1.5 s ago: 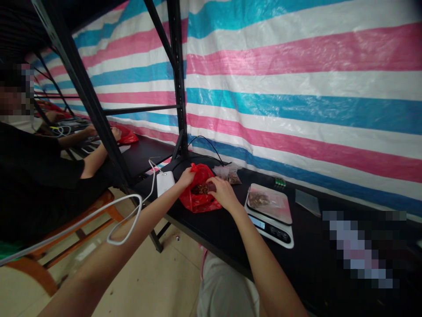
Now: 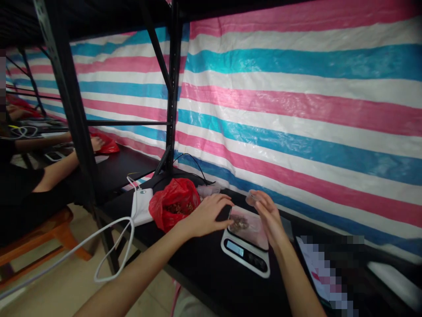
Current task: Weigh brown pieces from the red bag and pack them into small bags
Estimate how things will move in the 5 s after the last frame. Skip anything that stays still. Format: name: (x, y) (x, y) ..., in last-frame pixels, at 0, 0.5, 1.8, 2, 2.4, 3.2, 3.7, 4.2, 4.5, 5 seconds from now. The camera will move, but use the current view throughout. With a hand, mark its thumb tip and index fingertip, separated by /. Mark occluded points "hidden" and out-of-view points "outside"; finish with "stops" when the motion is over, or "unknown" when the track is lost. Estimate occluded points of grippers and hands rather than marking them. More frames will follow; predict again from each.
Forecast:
small clear plastic cup: (252, 198) (271, 203) (260, 206) (261, 205) (272, 204) (286, 210) (285, 209) (286, 209) (249, 204) (186, 209)
small clear zip bag of brown pieces: (244, 225) (255, 223) (244, 219) (244, 220) (243, 212) (246, 225) stops
left hand: (233, 225)/(236, 206) (262, 234)/(266, 215) (254, 214)/(258, 207) (256, 215)/(260, 209) (256, 215)/(256, 203) (242, 203)/(241, 203) (243, 205)/(242, 205) (239, 201)/(243, 204) (162, 235)/(156, 225) (163, 224)/(159, 216)
right hand: (256, 201)/(258, 192) (275, 205)/(275, 197) (268, 204)/(267, 197) (269, 204)/(267, 197) (282, 204)/(280, 200) (296, 210)/(286, 207) (292, 208)/(286, 207) (289, 207)/(297, 202) (252, 207)/(252, 199) (189, 214)/(181, 204)

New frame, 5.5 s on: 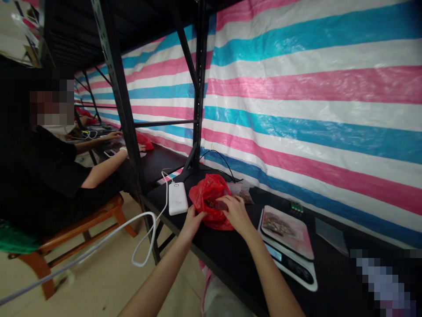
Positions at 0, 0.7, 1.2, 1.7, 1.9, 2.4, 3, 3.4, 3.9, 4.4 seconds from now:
small clear plastic cup: (221, 204) (221, 207) (218, 207) (223, 200) (246, 193) (335, 213) (308, 206) (309, 208) (311, 207) (321, 208)
small clear zip bag of brown pieces: (282, 228) (282, 228) (282, 228) (282, 228) (282, 228) (297, 234) (292, 223) (291, 224) (289, 222) (294, 226)
right hand: (226, 209)/(216, 202) (218, 211)/(216, 200) (217, 211)/(215, 201) (222, 204)/(222, 194) (247, 198)/(247, 187) (351, 216)/(344, 207) (317, 212)/(317, 200) (315, 212)/(321, 200) (318, 214)/(319, 200) (329, 214)/(333, 206)

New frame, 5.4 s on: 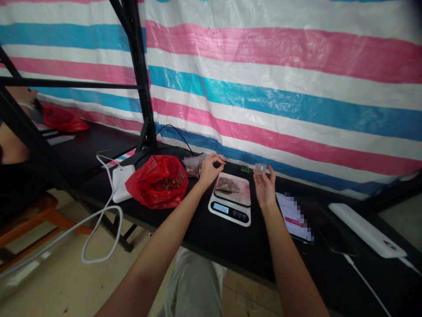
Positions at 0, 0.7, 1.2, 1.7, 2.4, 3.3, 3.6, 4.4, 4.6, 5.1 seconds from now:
small clear plastic cup: (260, 170) (254, 179) stops
left hand: (223, 164)/(225, 165) (223, 165)/(226, 165) (224, 165)/(226, 167) (234, 179)/(234, 170) (231, 192)/(236, 178) (232, 191)/(235, 179) (232, 191)/(235, 179) (222, 163)/(224, 164) stops
right hand: (263, 171)/(268, 166) (250, 180)/(258, 178) (251, 181)/(257, 175) (248, 185)/(248, 181) (239, 191)/(236, 186) (240, 190)/(235, 190) (240, 191)/(238, 192) (260, 190)/(256, 190) (260, 188)/(257, 188) (260, 186)/(258, 187)

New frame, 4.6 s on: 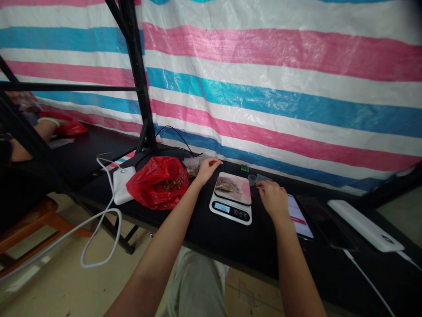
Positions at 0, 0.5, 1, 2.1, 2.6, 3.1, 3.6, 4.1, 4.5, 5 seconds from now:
left hand: (221, 162)/(223, 164) (221, 162)/(223, 164) (220, 162)/(222, 163) (222, 189)/(228, 173) (222, 186)/(228, 172) (224, 184)/(229, 173) (225, 184)/(228, 176) (225, 181)/(228, 176) (222, 173)/(224, 171) (216, 165)/(219, 165)
right hand: (260, 187)/(257, 187) (260, 185)/(258, 186) (255, 182)/(253, 183) (241, 191)/(240, 188) (244, 190)/(242, 189) (249, 189)/(247, 189) (252, 188)/(249, 189) (256, 183)/(253, 185) (259, 188)/(259, 189) (261, 184)/(261, 185)

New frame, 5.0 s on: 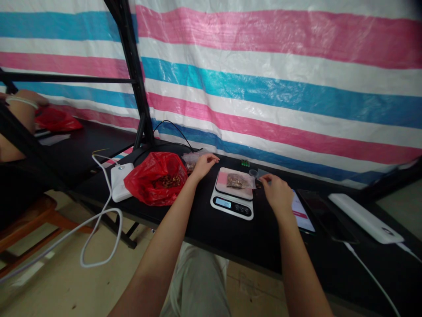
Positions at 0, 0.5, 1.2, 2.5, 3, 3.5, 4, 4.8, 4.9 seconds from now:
small clear zip bag of brown pieces: (239, 181) (239, 181) (238, 182) (237, 182) (236, 182) (236, 182) (236, 183) (226, 167) (226, 168)
left hand: (216, 160)/(220, 161) (216, 158)/(219, 158) (216, 159)/(219, 158) (216, 159)/(219, 159) (216, 159)/(219, 159) (216, 159)/(219, 159) (216, 159)/(219, 159) (227, 157)/(228, 158) (230, 159)/(230, 160)
right hand: (263, 179)/(262, 180) (263, 178)/(263, 179) (251, 185)/(250, 183) (250, 185)/(250, 182) (260, 182)/(260, 182) (260, 181)/(260, 182) (250, 182)/(250, 186) (235, 159)/(232, 159) (235, 160)/(234, 160)

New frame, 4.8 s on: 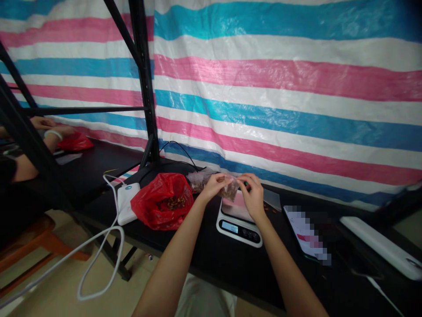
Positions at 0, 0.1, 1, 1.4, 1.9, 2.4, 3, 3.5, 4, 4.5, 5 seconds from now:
small clear zip bag of brown pieces: (230, 188) (230, 189) (231, 189) (229, 190) (227, 188) (229, 190) (232, 191) (232, 192) (232, 193) stops
left hand: (232, 178)/(232, 179) (234, 180)/(234, 180) (229, 175)/(228, 177) (224, 175)/(226, 177) (223, 175)/(224, 176) (225, 175)/(226, 179) (231, 177)/(232, 180) (232, 178)/(232, 181) (234, 179)/(233, 180) (235, 181)/(234, 182) (237, 183)/(236, 184)

